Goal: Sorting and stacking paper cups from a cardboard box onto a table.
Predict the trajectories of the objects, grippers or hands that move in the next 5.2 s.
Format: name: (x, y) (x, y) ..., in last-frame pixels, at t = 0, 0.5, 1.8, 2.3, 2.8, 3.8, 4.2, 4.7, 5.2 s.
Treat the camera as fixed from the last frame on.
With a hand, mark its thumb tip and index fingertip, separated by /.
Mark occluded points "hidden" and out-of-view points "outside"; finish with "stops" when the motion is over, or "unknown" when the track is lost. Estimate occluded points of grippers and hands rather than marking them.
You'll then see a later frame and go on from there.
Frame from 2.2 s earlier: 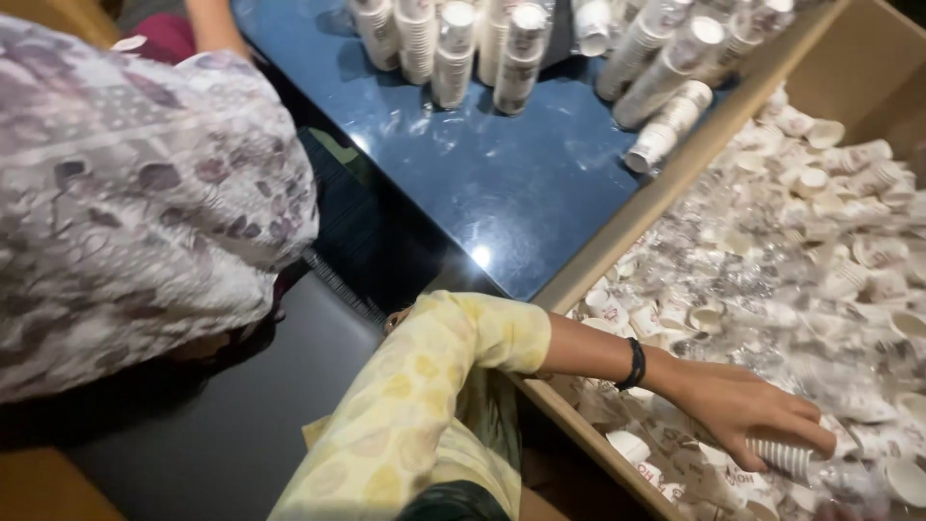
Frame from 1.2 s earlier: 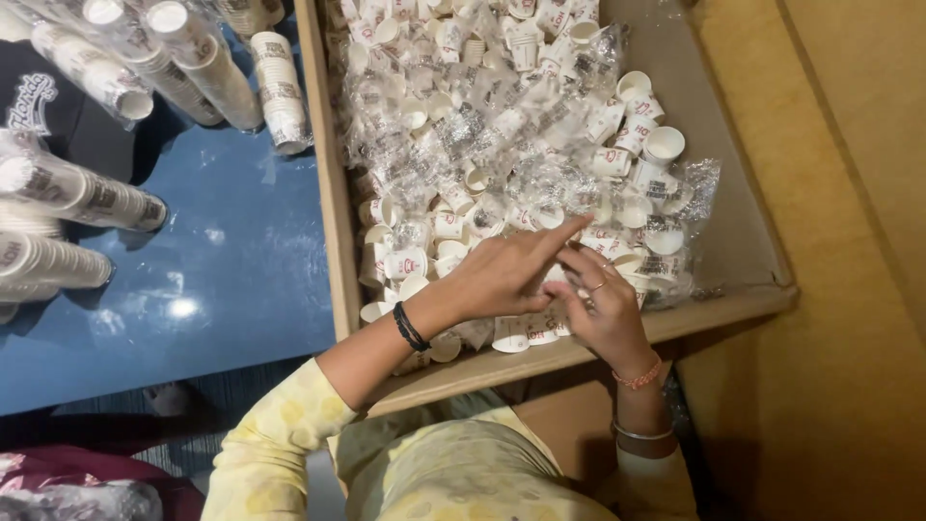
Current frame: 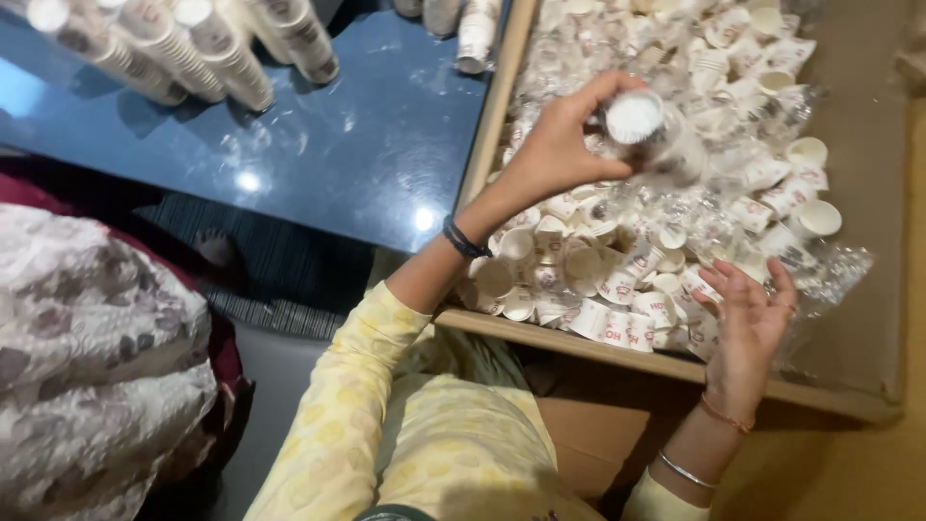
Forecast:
plastic-wrapped sleeve of paper cups: (654, 136) (241, 72) (321, 64) stops
left hand: (636, 168)/(639, 98) (278, 89)/(208, 62) (306, 122)/(231, 101) (329, 103)/(258, 65) (376, 95)/(322, 40) (441, 101)/(421, 66) (436, 102)/(428, 77) (453, 99)/(442, 67) (543, 142)/(546, 129)
right hand: (733, 277)/(763, 259) (687, 280)/(725, 257) unknown

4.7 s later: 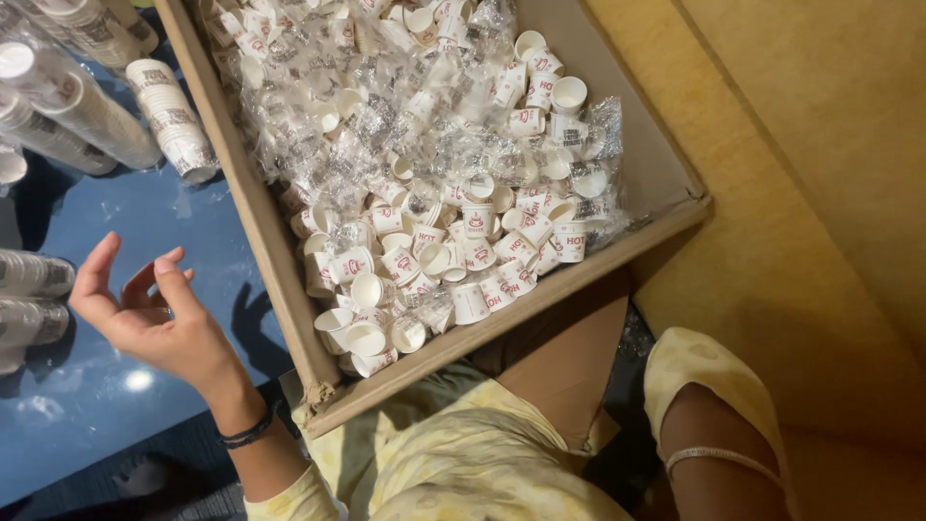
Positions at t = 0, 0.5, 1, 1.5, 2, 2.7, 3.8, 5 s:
stack of nested paper cups: hidden hidden hidden hidden (441, 213) (415, 217) (401, 237) (410, 240)
left hand: (162, 267)/(120, 255) (268, 250)/(258, 240) (456, 254)/(451, 229) (411, 270)/(402, 240) (452, 242)/(413, 162) (428, 245)/(383, 161) (408, 264)/(374, 197) (400, 274)/(387, 240)
right hand: (456, 327)/(444, 305) outside/(528, 512) (473, 240)/(460, 234) (428, 203)/(421, 199) (449, 178)/(438, 175) (418, 199)/(400, 189) (418, 158)/(409, 151) (432, 191)/(430, 186)

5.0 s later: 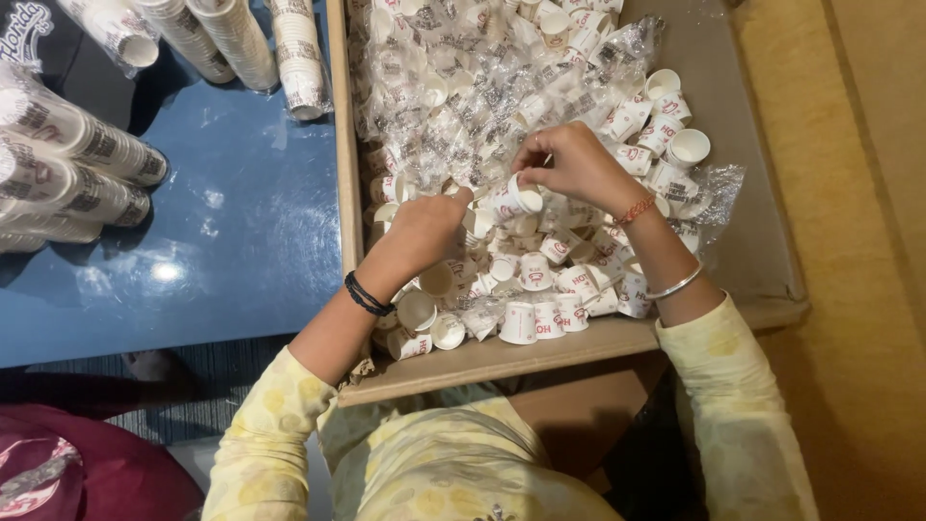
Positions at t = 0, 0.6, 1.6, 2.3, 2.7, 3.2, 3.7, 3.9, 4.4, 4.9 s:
stack of nested paper cups: (477, 217) (478, 209) (456, 245) (465, 238) (474, 216) (472, 212) (474, 219) (476, 214) (485, 221) (458, 227)
left hand: (456, 247)/(456, 209) (470, 241)/(473, 185) (429, 273)/(453, 235) (439, 259)/(466, 220) (458, 244)/(459, 190) (464, 242)/(469, 183) (449, 242)/(469, 198) (452, 242)/(473, 183) (461, 249)/(491, 152) (434, 234)/(474, 193)
right hand: (519, 178)/(518, 172) (520, 164)/(509, 161) (558, 248)/(526, 226) (522, 245)/(515, 208) (514, 220)/(490, 184) (489, 216)/(486, 180) (517, 274)/(507, 260) (526, 259)/(525, 248) (498, 207)/(493, 177) (475, 213)/(458, 183)

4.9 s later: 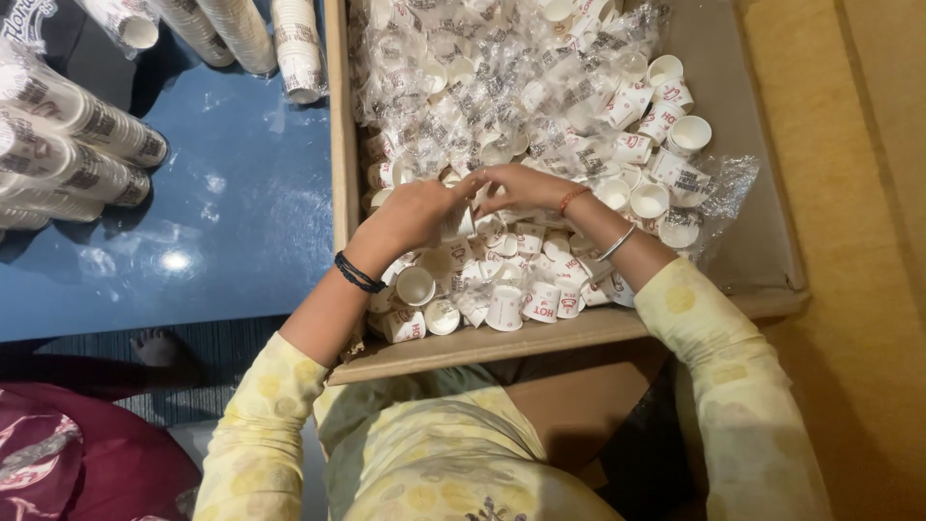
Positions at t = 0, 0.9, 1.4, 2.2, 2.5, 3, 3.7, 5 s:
stack of nested paper cups: (460, 220) (459, 209) (465, 192) (468, 172) (466, 163) (393, 114) (456, 217) (459, 224)
white paper cup with red print: hidden hidden (490, 180) (489, 127) hidden hidden hidden hidden
white paper cup with red print: (414, 285) (414, 285) (414, 285) (414, 285) (414, 285) (414, 285) (496, 198) hidden
left hand: (436, 226)/(477, 186) (434, 225)/(448, 192) (449, 214)/(446, 171) (467, 201)/(457, 138) (464, 192)/(460, 110) (420, 136)/(376, 82) (452, 254)/(459, 168) (454, 264)/(473, 166)
right hand: (477, 206)/(462, 176) (503, 217)/(500, 199) (478, 166)/(470, 158) (491, 126)/(500, 113) (483, 159)/(481, 165) (426, 308)/(408, 267) (518, 168)/(502, 160) (468, 200)/(451, 138)

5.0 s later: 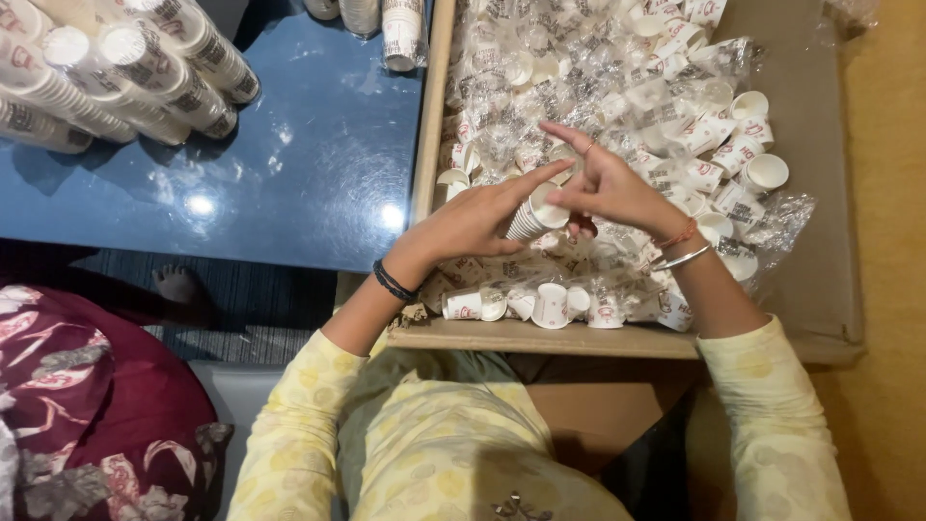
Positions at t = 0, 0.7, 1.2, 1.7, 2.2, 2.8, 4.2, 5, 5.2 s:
stack of nested paper cups: (537, 214) (516, 194) (518, 199) (528, 194) (521, 191) (527, 197) (532, 215) (537, 224) (536, 224)
white paper cup with red print: hidden hidden (565, 122) (548, 179) hidden hidden hidden hidden hidden
left hand: (521, 253)/(563, 159) (522, 230)/(526, 156) (545, 217)/(535, 154) (551, 223)/(555, 152) (547, 206)/(542, 144) (547, 208)/(546, 174) (549, 232)/(558, 205) (554, 239)/(565, 198) (554, 241)/(557, 205)
right hand: (554, 192)/(547, 127) (495, 238)/(483, 219) (587, 129)/(576, 115) (562, 204)/(562, 192) (554, 192)/(541, 152) (462, 308)/(446, 282) (550, 196)/(530, 116) (512, 242)/(495, 220) (524, 210)/(518, 196)

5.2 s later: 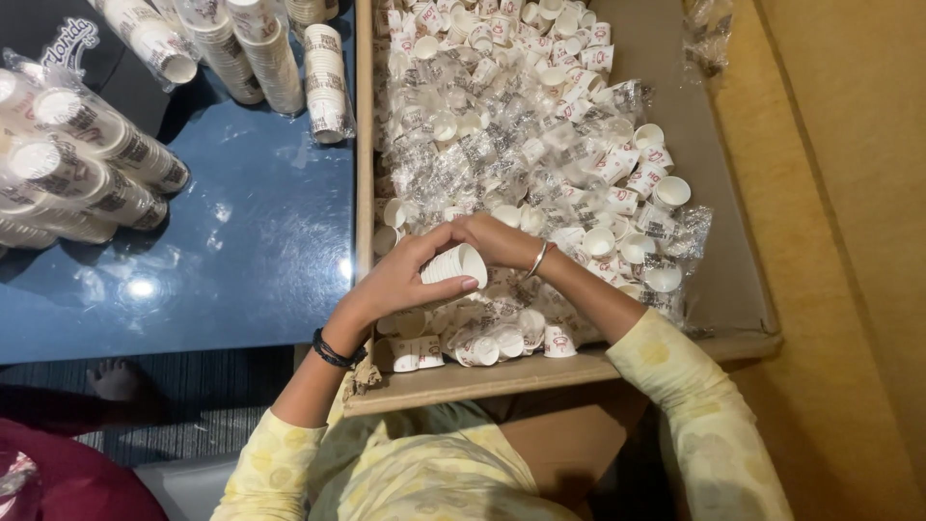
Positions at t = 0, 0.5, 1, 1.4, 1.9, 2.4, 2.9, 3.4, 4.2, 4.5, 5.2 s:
stack of nested paper cups: (454, 269) (447, 250) (452, 247) (446, 257) (458, 263) (461, 267) (457, 282) (453, 238) (465, 265) (457, 255) (454, 247)
white paper cup with red print: hidden (492, 220) (495, 195) hidden hidden hidden hidden hidden hidden hidden hidden
white paper cup with red print: hidden hidden hidden hidden hidden hidden (472, 242) (475, 218) hidden hidden hidden
few nested white paper cups: hidden hidden hidden hidden hidden hidden hidden hidden hidden (491, 183) (479, 224)
left hand: (472, 283)/(472, 249) (468, 258)/(462, 202) (465, 255)/(465, 223) (470, 271)/(467, 232) (478, 277)/(475, 238) (483, 278)/(485, 244) (481, 302)/(481, 273) (466, 252)/(464, 199) (478, 278)/(483, 236) (470, 262)/(468, 232) (465, 251)/(468, 207)
right hand: (454, 254)/(446, 242) (509, 231)/(504, 191) (511, 219)/(514, 213) (486, 276)/(470, 252) (507, 277)/(501, 271) (484, 306)/(472, 288) (489, 264)/(493, 260) (500, 231)/(499, 222) (506, 275)/(502, 265) (510, 193)/(508, 186) (502, 242)/(501, 231)

